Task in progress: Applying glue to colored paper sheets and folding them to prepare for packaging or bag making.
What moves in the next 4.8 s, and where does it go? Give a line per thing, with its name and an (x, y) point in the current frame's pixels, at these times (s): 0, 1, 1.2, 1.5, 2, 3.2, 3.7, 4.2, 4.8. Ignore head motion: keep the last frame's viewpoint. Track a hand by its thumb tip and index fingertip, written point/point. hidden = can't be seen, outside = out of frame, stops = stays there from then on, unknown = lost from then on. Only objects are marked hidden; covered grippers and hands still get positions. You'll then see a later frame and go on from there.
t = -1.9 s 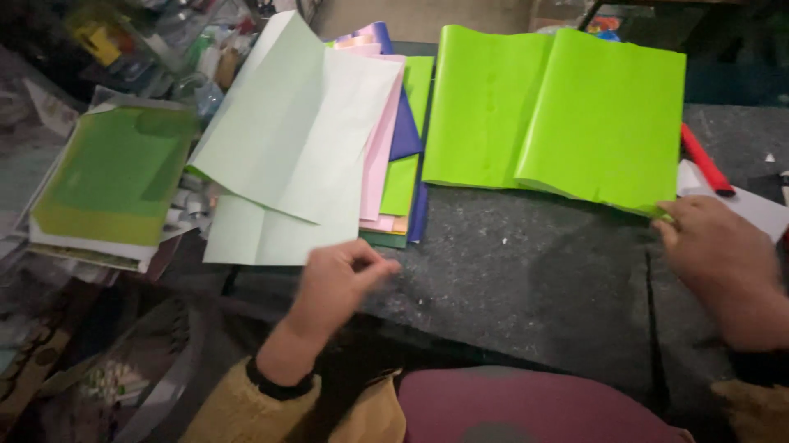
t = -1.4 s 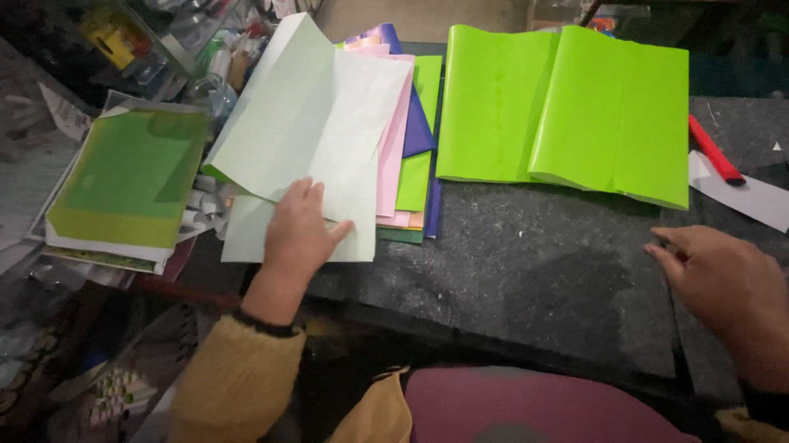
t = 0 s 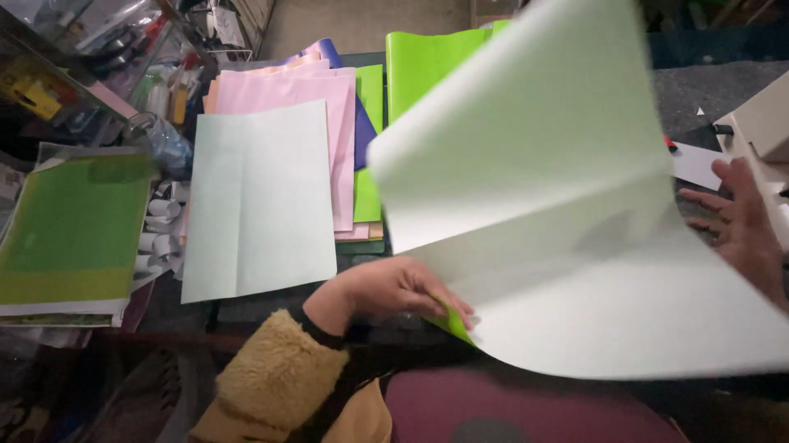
green paper sheet with white back: (555, 221) (522, 216) (521, 215) (516, 210) (519, 212) (522, 212) stops
left hand: (443, 316)/(464, 316) (423, 254)/(407, 262) (423, 255)/(401, 259) (459, 257)/(450, 207) (541, 312)/(522, 249) (541, 322)/(523, 247) (538, 308)/(523, 246) (539, 312)/(526, 247) (492, 300)/(480, 241)
right hand: (713, 206)/(732, 166) (643, 277)/(657, 285) (624, 262)/(647, 268) (617, 261)/(644, 269) (619, 255)/(640, 268) (628, 256)/(653, 270) (530, 323)/(529, 277) (527, 341)/(535, 275) (560, 367)/(566, 287)

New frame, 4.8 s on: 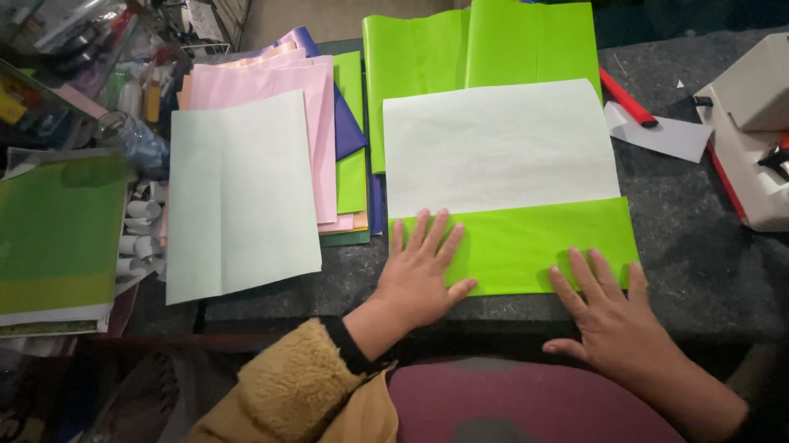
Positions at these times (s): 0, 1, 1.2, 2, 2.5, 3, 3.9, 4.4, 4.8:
green paper sheet with white back: (505, 191) (495, 192) (499, 188) (507, 219) (506, 219) (505, 220) (512, 223) stops
left hand: (475, 284)/(460, 224) (482, 285)/(469, 218) (484, 285)/(469, 217) (474, 260)/(448, 207) (447, 241)/(437, 214) (458, 242)/(454, 215) (473, 259)/(451, 212) stops
right hand: (545, 346)/(548, 266) (473, 127)/(479, 79) (491, 98)/(495, 62) (518, 211)/(508, 204) (516, 215)/(502, 202) (517, 217)/(505, 205) (611, 242)/(629, 205) (629, 235)/(641, 218) (630, 246)/(640, 243)

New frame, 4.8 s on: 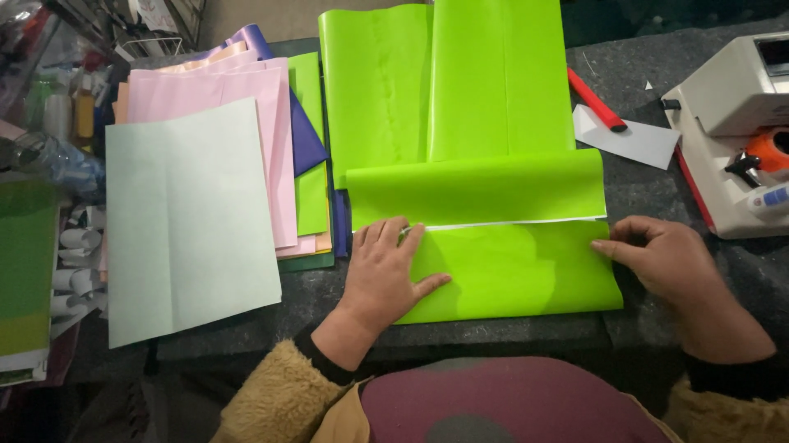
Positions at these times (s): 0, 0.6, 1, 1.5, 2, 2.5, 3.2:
left hand: (447, 278)/(418, 225) (448, 280)/(415, 225) (416, 264)/(413, 250) (411, 270)/(412, 257) (414, 272)/(414, 252) (416, 268)/(415, 254) (416, 264)/(410, 257)
right hand: (599, 250)/(609, 245) (623, 290)/(613, 282) (627, 279)/(619, 267) (760, 212)/(765, 202) unknown

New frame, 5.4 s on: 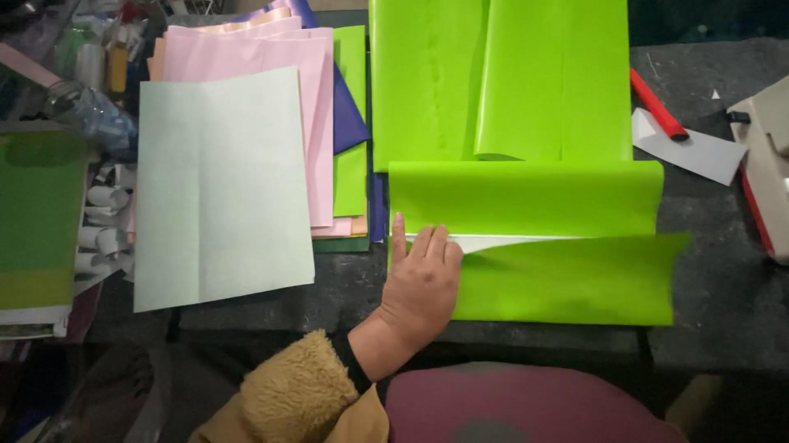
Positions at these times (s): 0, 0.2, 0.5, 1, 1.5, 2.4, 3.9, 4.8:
green paper sheet with white back: (530, 242) (531, 243) (526, 240) (518, 231) (517, 231) (518, 233) (528, 237) (530, 234)
white glue bottle with orange nozzle: hidden hidden (453, 204) (414, 205) (413, 203) (418, 204) (463, 205) (434, 204)

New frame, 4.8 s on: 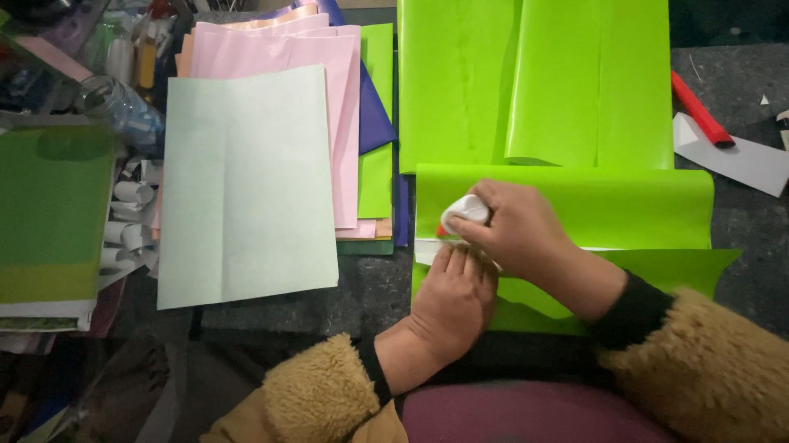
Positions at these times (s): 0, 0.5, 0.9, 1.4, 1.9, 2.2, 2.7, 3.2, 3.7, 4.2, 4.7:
green paper sheet with white back: (565, 249) (565, 255) (562, 258) (559, 257) (558, 253) (554, 251) (553, 252) stops
white glue bottle with orange nozzle: (465, 214) (535, 224) (573, 230) (633, 238) (689, 241) (725, 250) (754, 253) (754, 256) (725, 246) (660, 230) (564, 223)
left hand: (485, 282)/(483, 256) (486, 285)/(482, 256) (492, 283)/(503, 251) (489, 284)/(508, 255) (489, 285)/(511, 255) (487, 287)/(515, 257) (487, 286)/(516, 259) (488, 285)/(514, 259) stops
right hand: (449, 223)/(471, 214) (517, 230)/(541, 229) (556, 234)/(576, 235) (618, 241)/(637, 240) (675, 246)/(695, 251) (710, 252)/(744, 268) (734, 255)/(770, 271) (735, 256)/(774, 266) (709, 250)/(744, 263) (645, 231)/(669, 238) (551, 230)/(571, 226)

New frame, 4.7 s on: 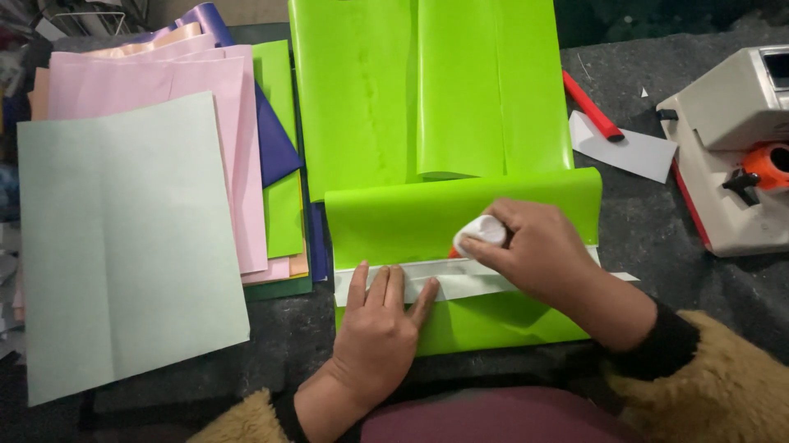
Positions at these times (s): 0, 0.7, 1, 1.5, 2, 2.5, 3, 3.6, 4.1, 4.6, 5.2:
green paper sheet with white back: (469, 266) (465, 266) (468, 266) (473, 261) (474, 265) (482, 272) (488, 274) (473, 274) stops
white glue bottle with orange nozzle: (480, 236) outside outside outside stops
left hand: (413, 311)/(433, 277) (410, 312)/(433, 281) (409, 311)/(435, 281) (411, 309)/(437, 278) (407, 311)/(426, 271) (420, 329)/(435, 269) (440, 325)/(452, 273) (443, 286)/(441, 253) (452, 285)/(440, 253) (451, 284)/(440, 258) (446, 277)/(432, 254)
right hand: (467, 246)/(487, 238) outside (759, 222)/outside (736, 259)/(743, 245) (616, 297)/(607, 301) (613, 333)/(611, 323) (608, 331)/(603, 327) (599, 297)/(611, 312) (599, 290)/(603, 298) (610, 294)/(613, 297) (602, 291)/(608, 298)

